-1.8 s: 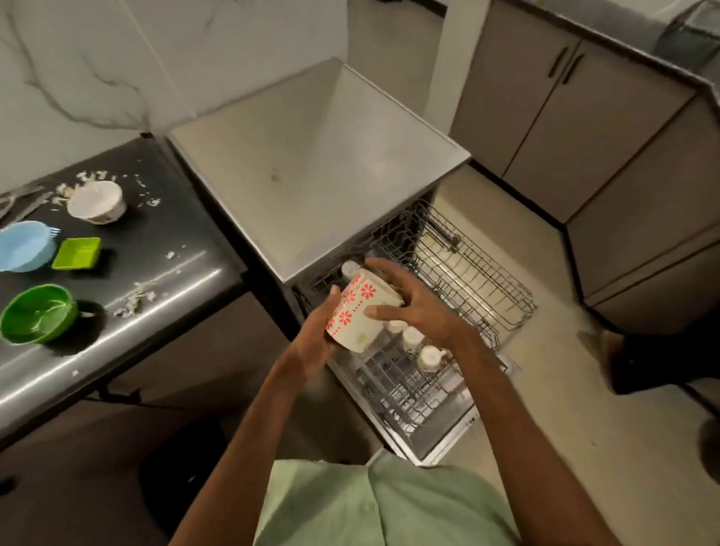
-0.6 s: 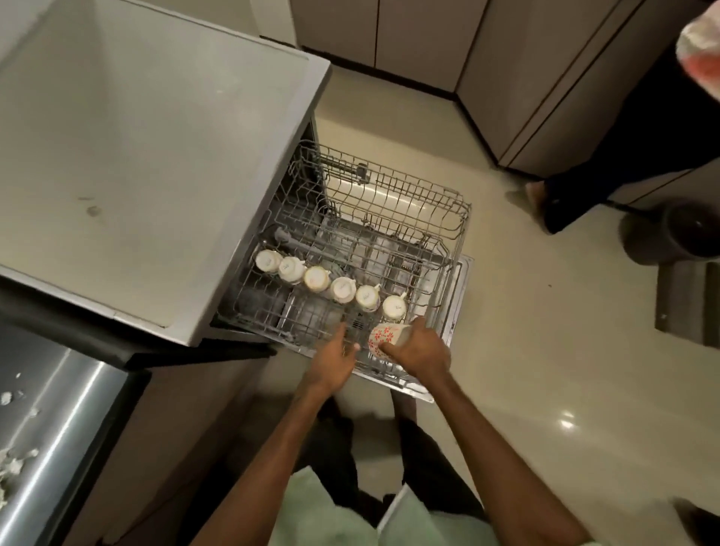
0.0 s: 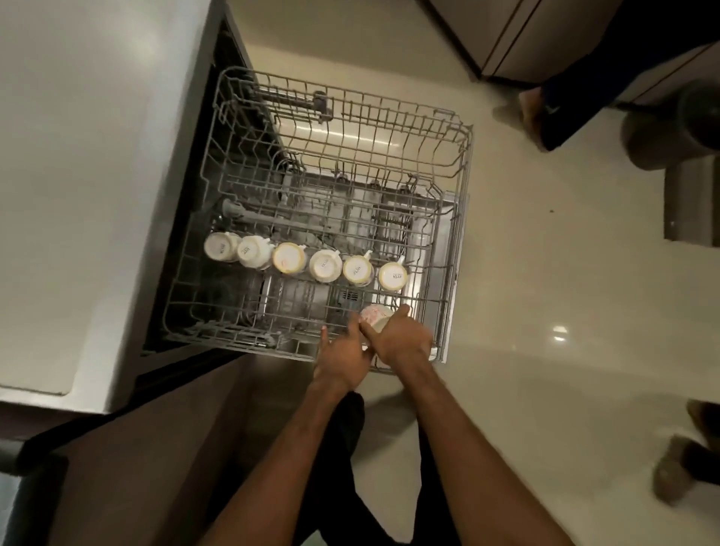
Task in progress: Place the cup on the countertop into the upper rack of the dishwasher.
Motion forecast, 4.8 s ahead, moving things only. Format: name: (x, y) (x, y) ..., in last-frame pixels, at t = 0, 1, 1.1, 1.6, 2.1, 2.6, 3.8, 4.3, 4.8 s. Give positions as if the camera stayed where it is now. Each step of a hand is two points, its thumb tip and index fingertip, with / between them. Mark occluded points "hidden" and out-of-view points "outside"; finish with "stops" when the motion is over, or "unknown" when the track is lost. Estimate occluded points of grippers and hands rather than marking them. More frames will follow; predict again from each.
white mug with red flowers: (377, 320) (376, 329) (381, 329) (385, 331) (383, 332) (387, 338) stops
left hand: (370, 345)/(353, 309) (362, 330)/(361, 301) (368, 334)/(368, 304) (374, 330)/(369, 303) (366, 337)/(360, 334) (355, 343)/(345, 325) outside outside outside
right hand: (362, 318)/(406, 311) (390, 327)/(393, 315) (396, 327)/(396, 315) (398, 326)/(403, 314) (397, 333)/(399, 317) (416, 350)/(418, 328) outside outside outside

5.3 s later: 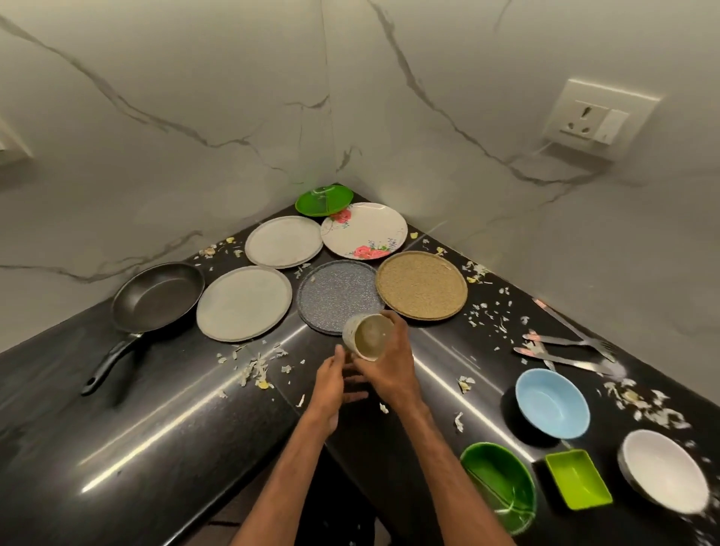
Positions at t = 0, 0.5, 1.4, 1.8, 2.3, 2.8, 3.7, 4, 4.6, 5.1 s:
cream mug with dark pattern: (367, 335) (386, 375) outside hidden outside outside outside outside outside outside
left hand: (343, 347)/(361, 356) (368, 347)/(405, 354) outside unknown
right hand: (348, 358)/(382, 314) (377, 405)/(413, 385) outside unknown

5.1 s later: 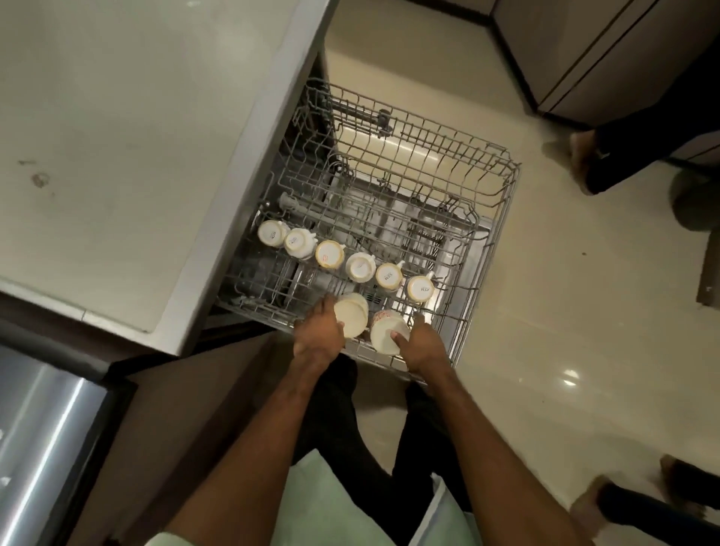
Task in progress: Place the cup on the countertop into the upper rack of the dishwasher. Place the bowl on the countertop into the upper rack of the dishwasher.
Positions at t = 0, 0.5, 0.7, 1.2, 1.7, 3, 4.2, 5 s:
round green bowl: outside outside outside outside outside outside (409, 203) (443, 183)
left hand: (342, 324)/(329, 295) (326, 355)/(304, 342) (265, 387)/(244, 377) outside outside outside (358, 173)/(362, 114) (393, 187)/(414, 142)
right hand: (393, 334)/(416, 318) (367, 316)/(373, 292) (298, 324)/(297, 295) outside outside outside (391, 224)/(431, 181) (421, 188)/(462, 172)

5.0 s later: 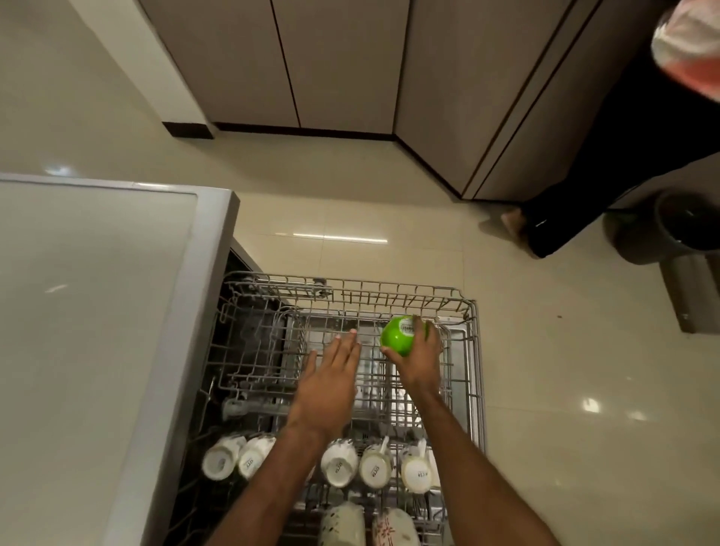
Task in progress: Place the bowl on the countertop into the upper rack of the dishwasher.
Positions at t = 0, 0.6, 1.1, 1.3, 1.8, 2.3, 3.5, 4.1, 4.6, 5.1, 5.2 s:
small white bowl: outside outside outside outside outside outside outside (358, 371) (361, 324) (353, 321) (353, 321)
left hand: (348, 380)/(356, 331) (362, 403)/(365, 351) (232, 511)/(202, 453) outside unknown
right hand: (380, 349)/(417, 317) (396, 366)/(419, 334) (254, 509)/(247, 465) outside unknown

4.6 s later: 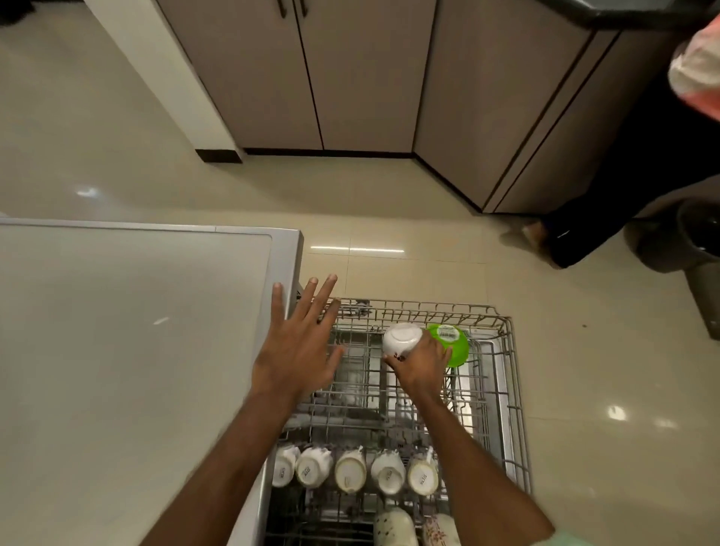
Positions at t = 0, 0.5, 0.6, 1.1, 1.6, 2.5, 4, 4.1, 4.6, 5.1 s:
small light blue bowl: hidden hidden hidden hidden hidden outside (305, 517) (360, 479) (378, 405) (345, 345)
left hand: (345, 345)/(330, 298) (351, 344)/(333, 295) (352, 344)/(334, 296) (350, 346)/(332, 295) (274, 438)/(231, 392) outside outside/(270, 539) (293, 511)/(290, 482) (305, 383)/(288, 319) (302, 350)/(283, 291)
right hand: (381, 355)/(422, 333) (384, 353)/(414, 331) (387, 356)/(404, 333) (390, 366)/(398, 330) (311, 433)/(316, 377) outside outside/(324, 482) outside/(381, 444) (365, 444)/(393, 389) (330, 370)/(356, 336)

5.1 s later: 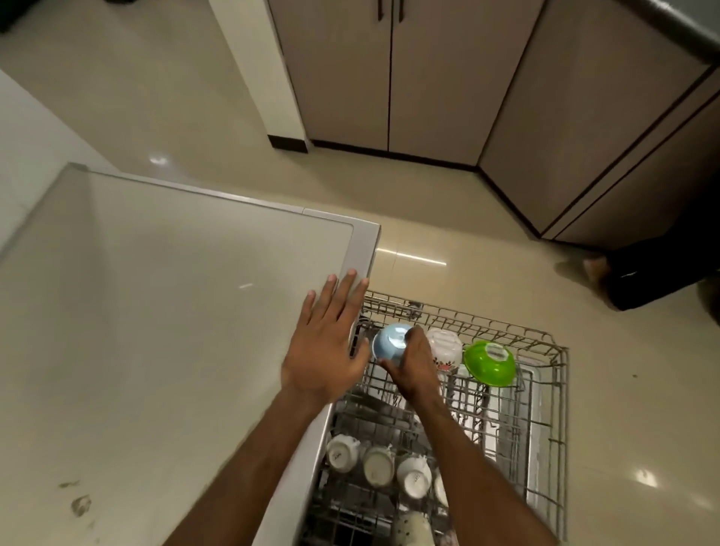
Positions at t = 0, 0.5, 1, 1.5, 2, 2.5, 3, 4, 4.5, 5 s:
square lime green bowl: outside outside outside outside outside outside outside (278, 536) (389, 402) (350, 336)
left hand: (367, 339)/(361, 279) (367, 339)/(360, 280) (362, 338)/(359, 282) (311, 440)/(284, 384) outside outside outside (245, 495)/(278, 492) (361, 358)/(337, 297) (358, 341)/(344, 280)
right hand: (376, 364)/(405, 336) (393, 377)/(383, 338) (392, 378)/(390, 336) (353, 400)/(348, 361) outside outside outside outside/(294, 500) (387, 422)/(395, 388) (352, 348)/(356, 332)

